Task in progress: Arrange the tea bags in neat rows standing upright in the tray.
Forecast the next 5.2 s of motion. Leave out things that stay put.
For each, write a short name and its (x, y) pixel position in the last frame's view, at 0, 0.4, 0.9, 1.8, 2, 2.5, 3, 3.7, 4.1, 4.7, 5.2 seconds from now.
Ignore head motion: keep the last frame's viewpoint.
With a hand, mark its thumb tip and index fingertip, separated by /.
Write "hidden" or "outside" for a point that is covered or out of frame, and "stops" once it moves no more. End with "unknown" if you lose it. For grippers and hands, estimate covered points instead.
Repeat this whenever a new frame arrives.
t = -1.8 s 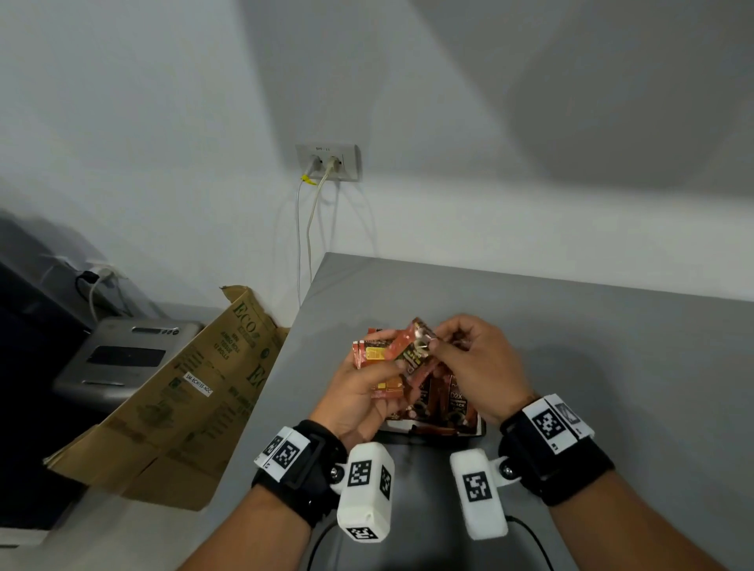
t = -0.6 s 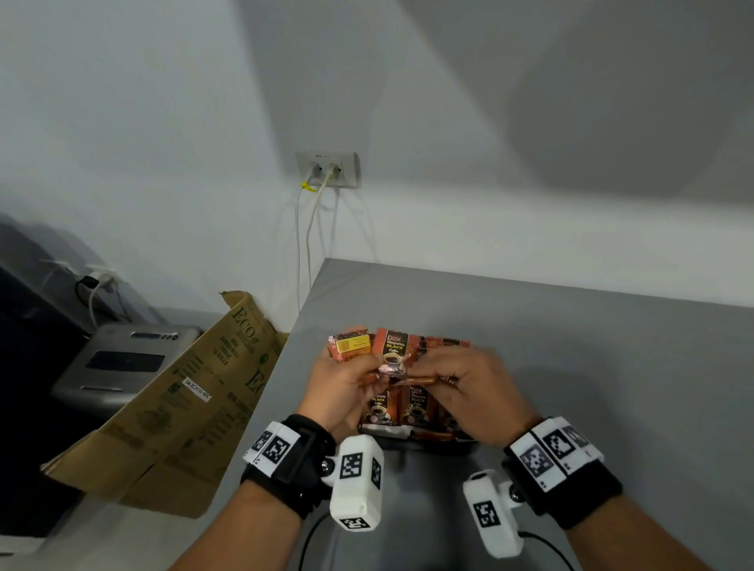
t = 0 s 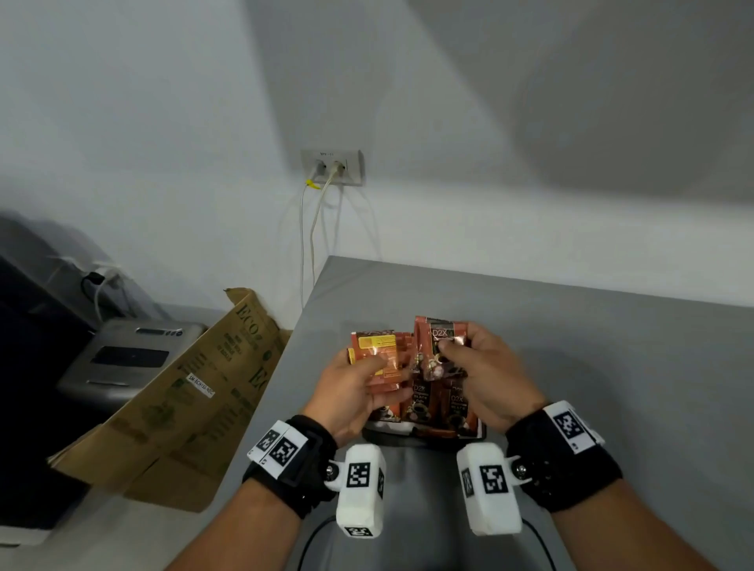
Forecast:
bunch of orange and black tea bags: (383, 358) (399, 361) (406, 367) (417, 359) (412, 360) (400, 379) (381, 361) (331, 373) (343, 380) (348, 375) (375, 382)
left hand: (386, 359)/(393, 347) (384, 339)/(388, 341) (402, 372)/(395, 344) (389, 378)/(381, 340) (391, 377)/(402, 353) (405, 378)/(430, 359) (406, 370)/(389, 322) (344, 368)/(339, 349) (352, 382)/(353, 356) (369, 381)/(364, 362) (389, 399)/(388, 372)
right hand: (438, 343)/(431, 336) (426, 346)/(418, 342) (426, 367)/(413, 358) (450, 349)/(441, 340) (432, 355)/(429, 339) (390, 415)/(387, 333) (400, 342)/(394, 321) (399, 393)/(390, 388) (395, 380)/(392, 370) (448, 390)/(437, 389) (428, 377)/(426, 371)

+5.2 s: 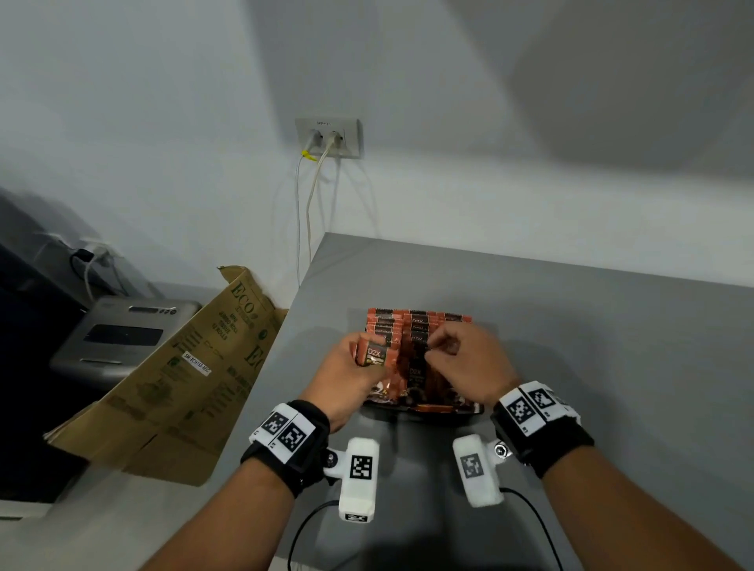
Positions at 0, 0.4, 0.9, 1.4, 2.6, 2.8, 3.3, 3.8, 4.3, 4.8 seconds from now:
bunch of orange and black tea bags: (375, 358) (389, 350) (385, 364) hidden hidden hidden hidden hidden hidden hidden
orange and black tea bag: hidden (458, 343) (460, 345) (462, 347) (437, 372) (433, 369) (459, 338) (432, 351) (444, 360) (421, 369)
orange and black tea bag: hidden hidden hidden hidden hidden hidden (393, 349) (398, 347) (376, 353) (381, 372)
left hand: (389, 375)/(388, 348) (394, 348)/(394, 330) (387, 367)/(398, 360) (423, 377)/(416, 352) (418, 358)/(424, 351) (414, 351)/(418, 349) (400, 357)/(381, 325) (406, 345)/(408, 335) (371, 353)/(376, 338) (366, 356)/(374, 358)
right hand: (428, 353)/(426, 347) (474, 342)/(471, 332) (473, 375)/(467, 372) (466, 339)/(460, 332) (436, 359)/(430, 346) (441, 360)/(438, 348) (457, 348)/(459, 336) (448, 354)/(438, 359) (452, 348)/(444, 344) (427, 370)/(423, 369)

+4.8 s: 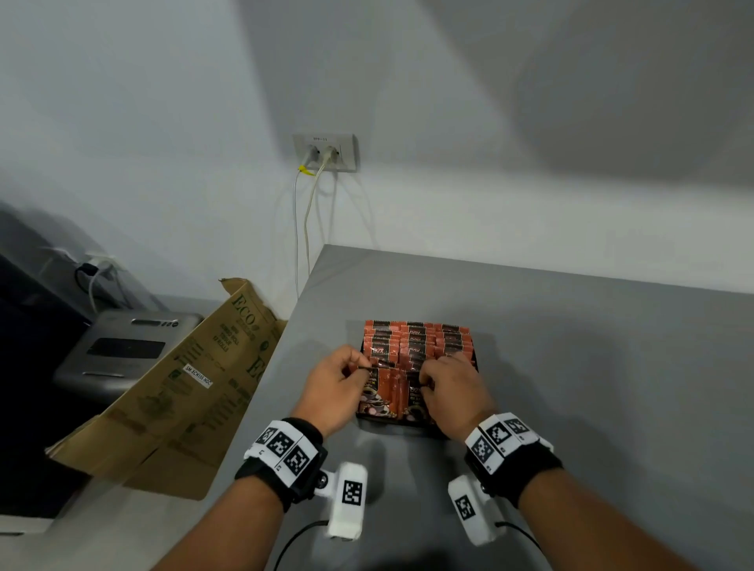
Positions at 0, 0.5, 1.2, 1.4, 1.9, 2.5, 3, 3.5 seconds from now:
orange and black tea bag: (415, 381) (416, 397) stops
orange and black tea bag: (377, 384) (384, 394) hidden hidden hidden hidden hidden (381, 399)
left hand: (362, 369)/(369, 370) (376, 373)/(387, 373) (400, 364)/(391, 325) (403, 354)/(391, 316) (405, 359)/(391, 321) (405, 376)/(395, 339) (401, 375)/(393, 339) (362, 364)/(368, 347)
right hand: (423, 382)/(419, 381) (456, 378)/(449, 371) (440, 364)/(454, 326) (434, 361)/(449, 322) (425, 362)/(439, 323) (416, 383)/(431, 339) (424, 379)/(441, 337) (481, 362)/(467, 367)

